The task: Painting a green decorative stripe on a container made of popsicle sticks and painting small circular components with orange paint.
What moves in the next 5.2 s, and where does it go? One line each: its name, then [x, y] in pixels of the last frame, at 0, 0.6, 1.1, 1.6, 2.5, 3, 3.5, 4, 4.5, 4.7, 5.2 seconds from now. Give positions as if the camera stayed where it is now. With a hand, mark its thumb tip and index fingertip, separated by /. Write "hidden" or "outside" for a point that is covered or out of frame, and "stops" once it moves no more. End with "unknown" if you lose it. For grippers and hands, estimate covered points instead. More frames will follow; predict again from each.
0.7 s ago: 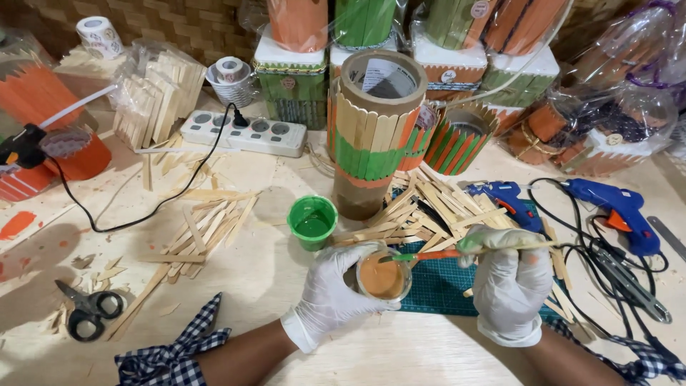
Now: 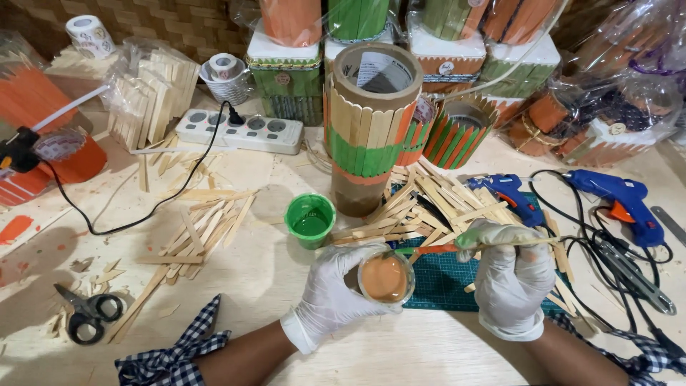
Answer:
paint-stained paintbrush: [465, 247] [468, 267] [438, 285] [459, 284] [462, 289] [488, 298] [499, 281] [474, 265] [484, 267] [491, 275] [503, 278]
left hand: [402, 306]/[383, 249] [400, 309]/[383, 249] [402, 306]/[384, 258] [402, 302]/[391, 257] [402, 298]/[385, 253] [398, 300]/[376, 245] [399, 308]/[379, 249] [403, 319]/[384, 257] stops
right hand: [502, 244]/[490, 242] [514, 274]/[500, 271] [486, 239]/[488, 262] [518, 310]/[469, 298] [506, 257]/[515, 265] [531, 277]/[537, 289] [575, 289]/[537, 290] [524, 271]/[511, 274] [540, 275]/[518, 279] [559, 279]/[530, 289] [590, 286]/[548, 310]

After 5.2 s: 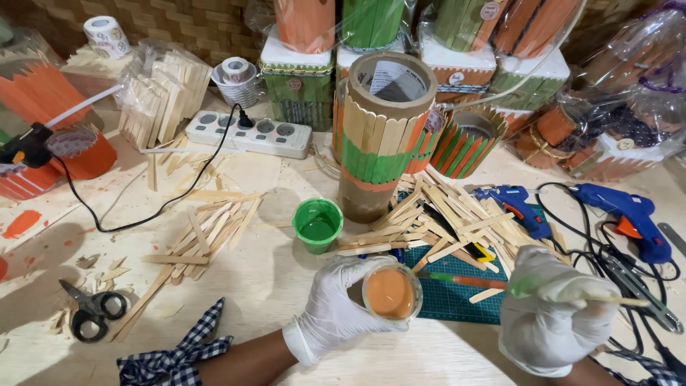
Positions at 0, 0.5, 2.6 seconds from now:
paint-stained paintbrush: [512, 286] [504, 290] [473, 310]
left hand: [410, 324]/[394, 263] [411, 326]/[395, 265] [420, 321]/[411, 291]
right hand: [601, 297]/[557, 320] [581, 299]/[548, 312] [555, 314]/[515, 326]

